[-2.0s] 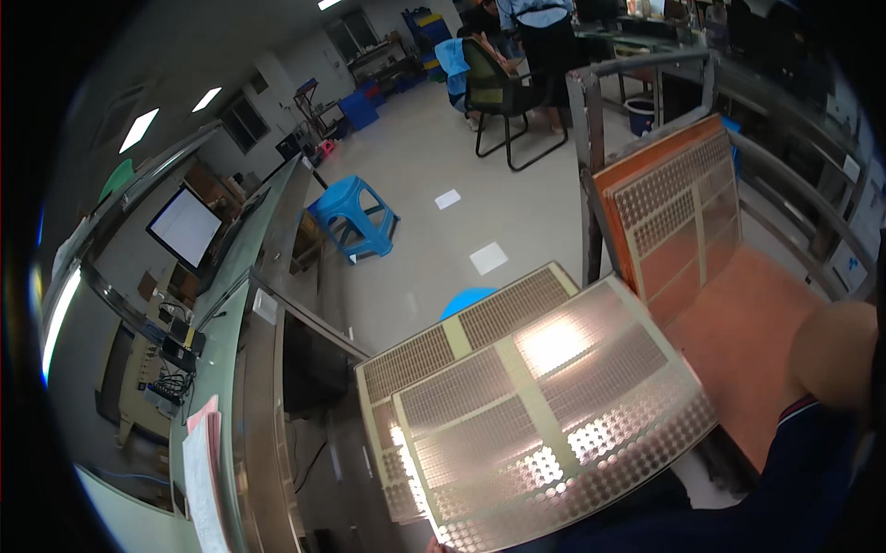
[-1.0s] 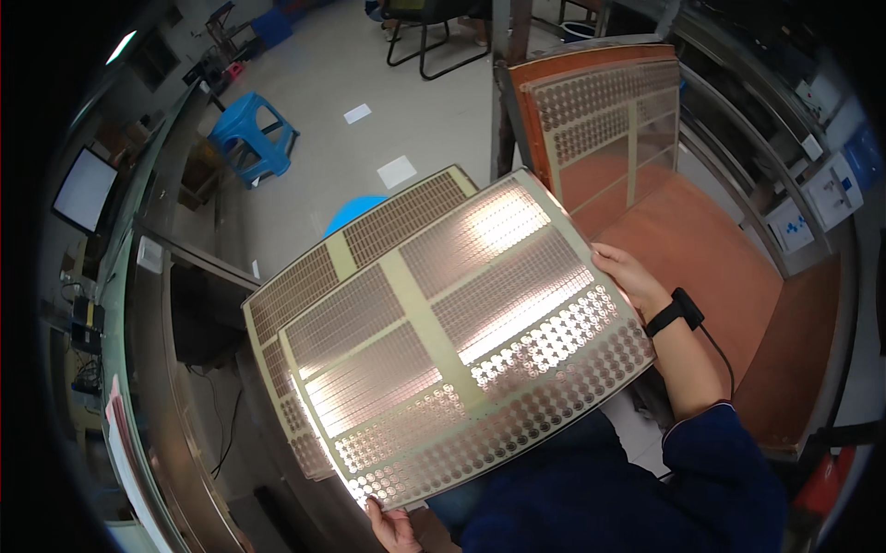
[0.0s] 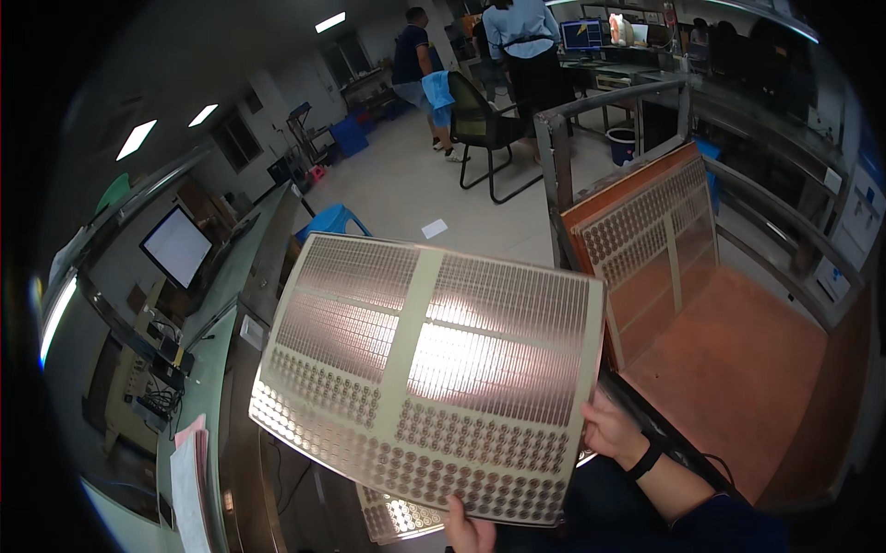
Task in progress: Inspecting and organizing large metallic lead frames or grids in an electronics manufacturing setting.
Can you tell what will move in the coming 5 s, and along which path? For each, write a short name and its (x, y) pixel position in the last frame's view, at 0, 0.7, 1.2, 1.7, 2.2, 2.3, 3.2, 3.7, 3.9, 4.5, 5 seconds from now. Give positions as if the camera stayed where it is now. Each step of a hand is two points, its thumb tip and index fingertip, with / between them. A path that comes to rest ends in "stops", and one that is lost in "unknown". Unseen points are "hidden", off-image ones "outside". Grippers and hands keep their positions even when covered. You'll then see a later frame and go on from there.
copper-patterned panel: (404, 373) (444, 389) (394, 315) (393, 398) (407, 443) (410, 447) (431, 469) (460, 456) (503, 445) (494, 426) (503, 410)
left hand: (452, 499)/(453, 480) (387, 517)/(398, 499) (412, 529)/(424, 494) (387, 529)/(395, 510) (366, 540)/(377, 525) (366, 543)/(378, 530) (344, 552)/(358, 538) (313, 539)/(303, 524) (347, 527)/(338, 511) (379, 532)/(369, 515) (381, 525)/(368, 508)
right hand: (592, 393)/(575, 376) (593, 348)/(567, 341) (560, 368)/(545, 343) (640, 289)/(613, 272) (641, 310)/(622, 295) (637, 316)/(617, 303) (628, 330)/(614, 339) (650, 273)/(639, 268) (661, 270)/(640, 266) (666, 285)/(643, 277) (679, 285)/(656, 276)

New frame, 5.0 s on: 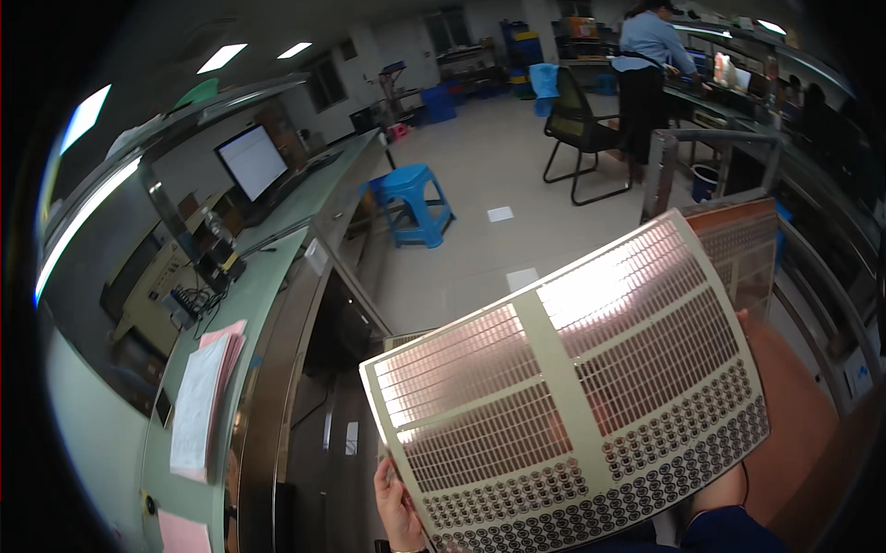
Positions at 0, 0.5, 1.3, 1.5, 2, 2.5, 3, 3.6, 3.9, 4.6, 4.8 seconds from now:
copper-patterned panel: (568, 387) (584, 370) (790, 274) (796, 341) (751, 352) (722, 286) stops
copper-patterned panel: (610, 446) (610, 446) (610, 446) (610, 446) (610, 446) (503, 397) (501, 400) (501, 407) (525, 435) (520, 411) (521, 397)
left hand: (395, 479)/(386, 459) (420, 459)/(431, 442) (505, 462)/(512, 447) (497, 468)/(505, 457) (482, 472)/(487, 464) (373, 484)/(372, 477) (362, 481)/(364, 490) (379, 499)/(377, 511) (410, 529)/(418, 546) (371, 512)/(395, 520) (362, 503)/(386, 508)
right hand: (732, 323)/(714, 309) (705, 365)/(678, 349) (823, 413)/(825, 390) (827, 413)/(829, 393) (785, 347)/(774, 338) (648, 380)/(647, 365) (642, 406)/(640, 383) (649, 405)/(644, 381) (676, 409)/(670, 387) (701, 379)/(696, 364) (709, 370)/(700, 354)

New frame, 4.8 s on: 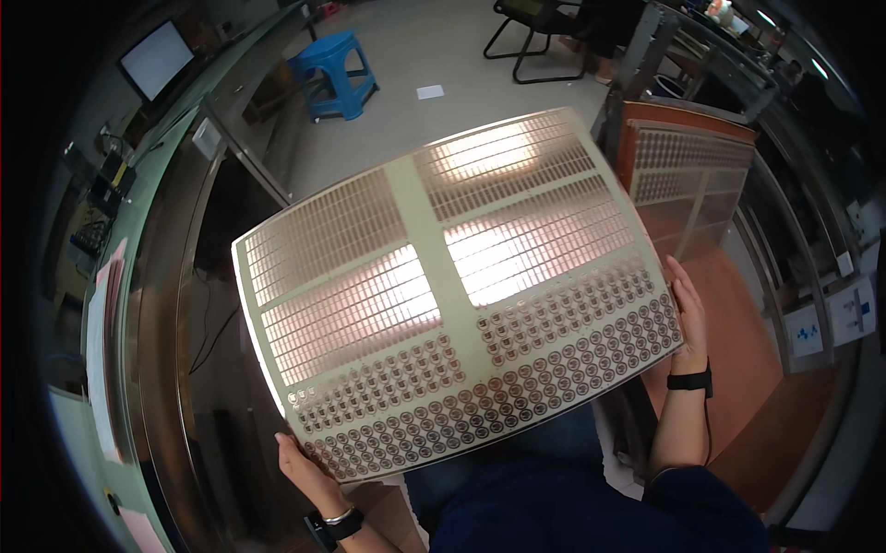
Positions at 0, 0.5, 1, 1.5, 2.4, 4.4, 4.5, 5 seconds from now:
copper-patterned panel: (450, 288) (452, 281) (458, 286) (488, 313) (366, 208) (477, 248) (487, 169) (407, 233)
left hand: (277, 436)/(304, 437) (272, 436)/(292, 426) (257, 443)/(284, 465) (292, 423)/(301, 437) (295, 386)/(306, 354) (276, 397)/(298, 370) (268, 415)/(282, 376) (302, 408)/(311, 383)
right hand: (677, 281)/(666, 260) (684, 271)/(667, 251) (682, 267)/(666, 255) (682, 261)/(669, 261) (667, 232)/(631, 220) (665, 210)/(647, 213) (663, 204)/(649, 206) (694, 228)/(676, 205)

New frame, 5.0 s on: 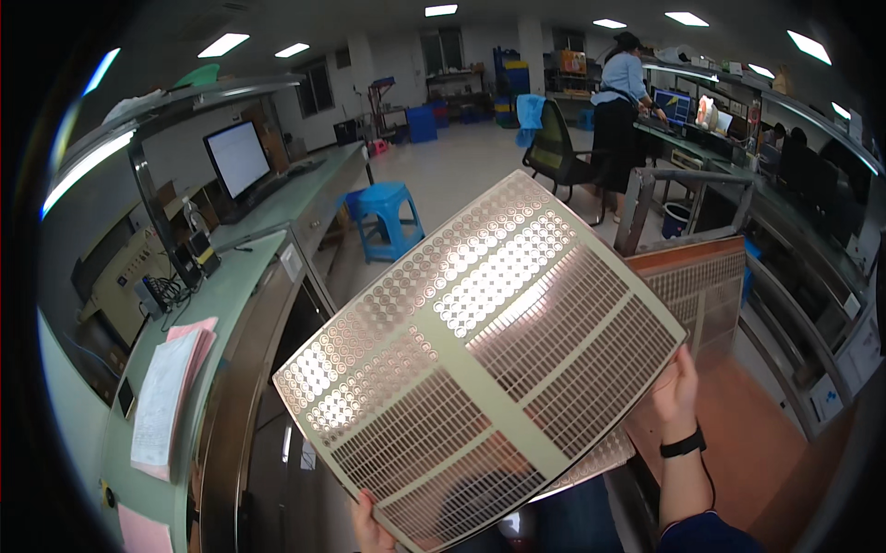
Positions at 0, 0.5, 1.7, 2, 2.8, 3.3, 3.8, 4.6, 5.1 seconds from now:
copper-patterned panel: (471, 371) (469, 419) (543, 435) (530, 409) (517, 389) (524, 377) (484, 389) (474, 409) (482, 398)
left hand: (360, 493)/(370, 476) (347, 504)/(356, 493) (319, 475)/(318, 457) (344, 480)/(351, 460) (346, 486)/(341, 466) (360, 510)/(340, 484) (343, 509)/(324, 487) (341, 510)/(330, 491) (348, 501)/(338, 481)
right hand: (681, 348)/(665, 334) (689, 362)/(667, 347) (708, 323)/(692, 312) (677, 340)/(657, 329) (681, 373)/(663, 361) (676, 382)/(663, 371) (668, 392)/(656, 375) (645, 418)/(634, 388) (641, 415)/(630, 385)

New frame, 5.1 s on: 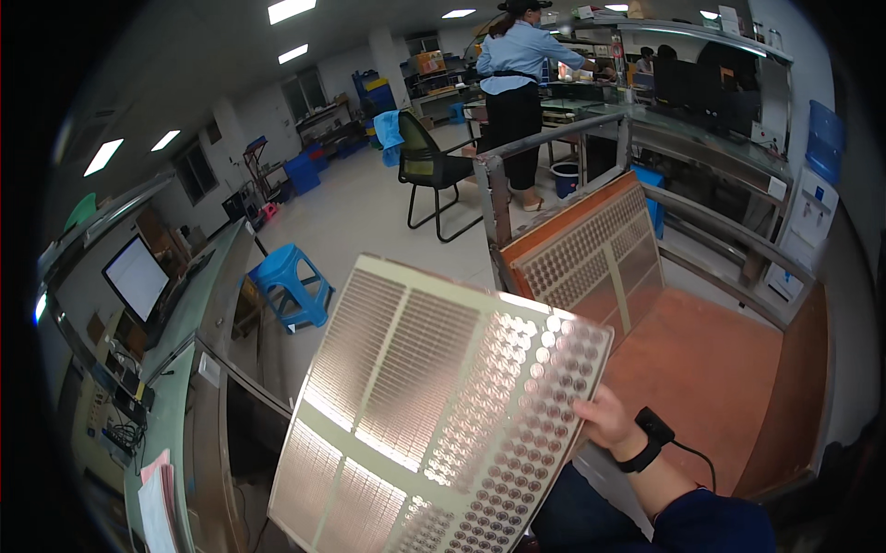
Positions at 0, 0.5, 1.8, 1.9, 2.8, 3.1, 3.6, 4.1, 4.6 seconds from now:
copper-patterned panel: (415, 442) (542, 280) (583, 288) stops
copper-patterned panel: (317, 434) (317, 434) (423, 466) (423, 466) (410, 479) (406, 481) (399, 464) (398, 448) (459, 473)
left hand: outside (406, 530)/(402, 505) outside outside outside outside outside outside (299, 537)/(306, 522)
right hand: (568, 411)/(548, 383) (678, 358)/(670, 331) (560, 375)/(554, 368) (559, 386)/(556, 381) (601, 347)/(595, 355) (608, 341)/(599, 349) (599, 340)/(595, 354) (595, 323)/(588, 314) (594, 334)/(576, 323)

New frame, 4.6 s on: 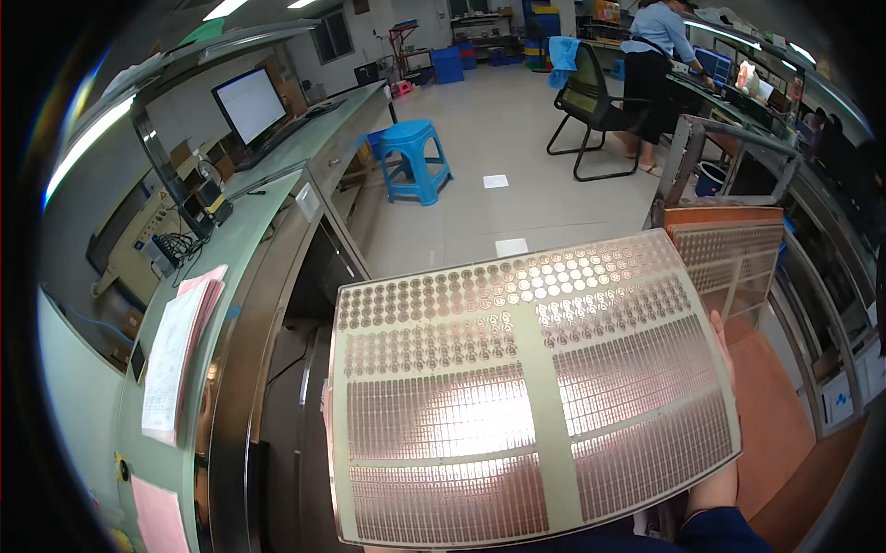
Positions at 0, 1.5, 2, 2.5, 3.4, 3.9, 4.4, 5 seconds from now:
copper-patterned panel: (547, 401) (492, 332) (495, 330) (497, 344) (491, 291) (470, 351) (487, 325) (749, 269)
left hand: (323, 406)/(338, 392) (388, 452)/(391, 429) (378, 455)/(391, 438) (385, 459)/(387, 436) (379, 452)/(383, 428) (358, 466)/(362, 449) (371, 455)/(375, 437) (492, 447)/(504, 429)
right hand: (706, 328)/(696, 311) (676, 370)/(655, 360) (670, 377)/(647, 367) (677, 362)/(653, 367) (671, 336)/(661, 306) (675, 377)/(667, 338) (658, 393)/(638, 352) (794, 406)/(796, 381)

